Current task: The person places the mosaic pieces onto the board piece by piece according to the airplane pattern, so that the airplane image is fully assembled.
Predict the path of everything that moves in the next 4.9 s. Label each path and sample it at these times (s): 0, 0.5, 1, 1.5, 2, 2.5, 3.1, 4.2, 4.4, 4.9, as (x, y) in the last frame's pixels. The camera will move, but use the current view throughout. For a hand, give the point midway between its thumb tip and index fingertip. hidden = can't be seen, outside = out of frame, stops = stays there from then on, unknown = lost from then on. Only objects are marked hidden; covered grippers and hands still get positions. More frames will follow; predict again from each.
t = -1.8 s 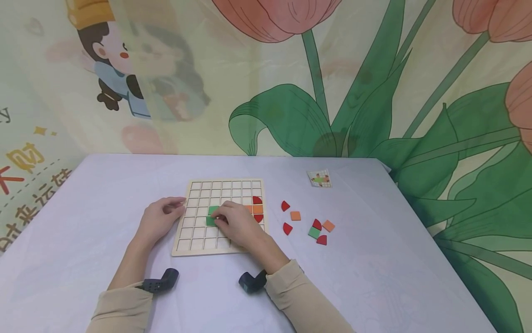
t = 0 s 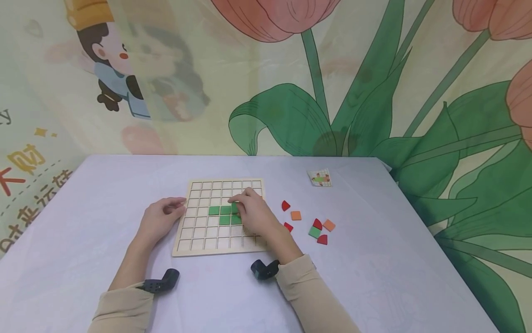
green square tile: (245, 207) (272, 196) (280, 197) (267, 202) (280, 198) (282, 198) (282, 199) (272, 195) (261, 194) (221, 212)
right hand: (232, 204) (270, 192) (279, 193) (265, 198) (278, 196) (281, 196) (281, 197) (270, 191) (260, 191) (220, 209)

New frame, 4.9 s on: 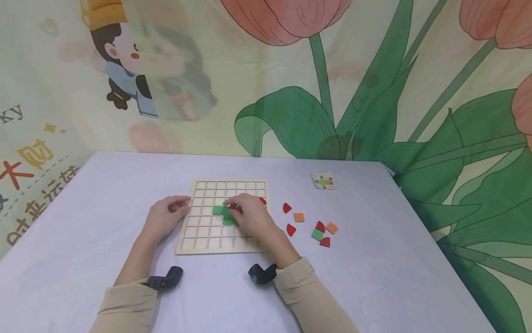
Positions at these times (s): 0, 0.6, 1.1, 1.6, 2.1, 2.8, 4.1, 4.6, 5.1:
green square tile: (226, 212) (218, 218) stops
green square tile: (318, 235) (318, 235) (318, 235) (318, 235) (318, 235) (318, 235) (306, 213) (306, 207) (253, 194)
right hand: (225, 209) (216, 217) (216, 218) (215, 219) (216, 221) (246, 205) (303, 214) (303, 209) (254, 194)

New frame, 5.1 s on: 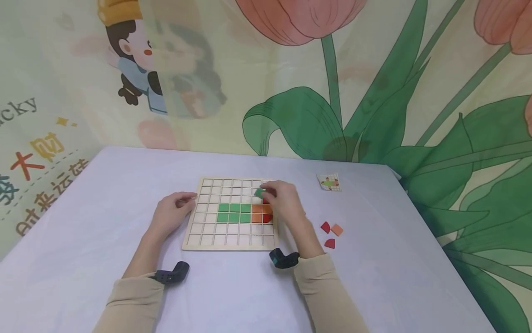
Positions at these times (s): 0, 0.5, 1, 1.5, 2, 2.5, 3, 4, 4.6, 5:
green square tile: (259, 192) (213, 216) stops
red quarter-circle tile: (292, 207) (292, 207) (292, 207) (292, 207) (292, 207) (291, 201) (290, 201) (216, 208) (212, 210) (210, 210)
right hand: (261, 193) (213, 213) (210, 212) (208, 216) (220, 211) (279, 205) (281, 208) (214, 210) stops

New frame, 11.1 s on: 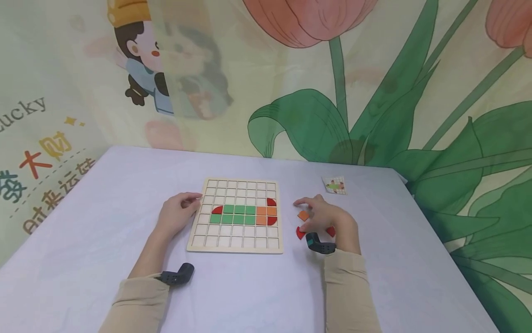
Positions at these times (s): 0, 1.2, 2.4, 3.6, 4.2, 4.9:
red quarter-circle tile: (300, 233) (290, 211) (238, 199) (215, 217) (207, 224) (206, 223)
right hand: (296, 216) (286, 215) (231, 203) (210, 217) (202, 225) (204, 218)

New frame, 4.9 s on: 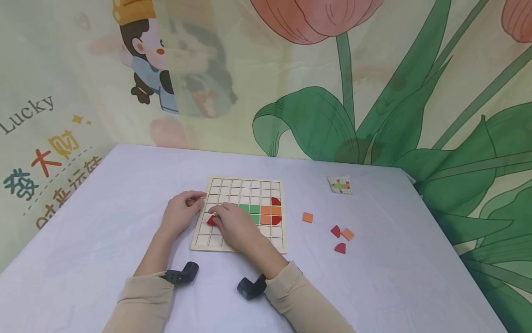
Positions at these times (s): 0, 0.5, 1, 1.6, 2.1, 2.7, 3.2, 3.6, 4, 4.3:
right hand: (209, 217) (211, 220) (210, 216) (212, 213) (212, 218) (210, 227) (205, 223) (207, 223) (210, 222) (225, 207)

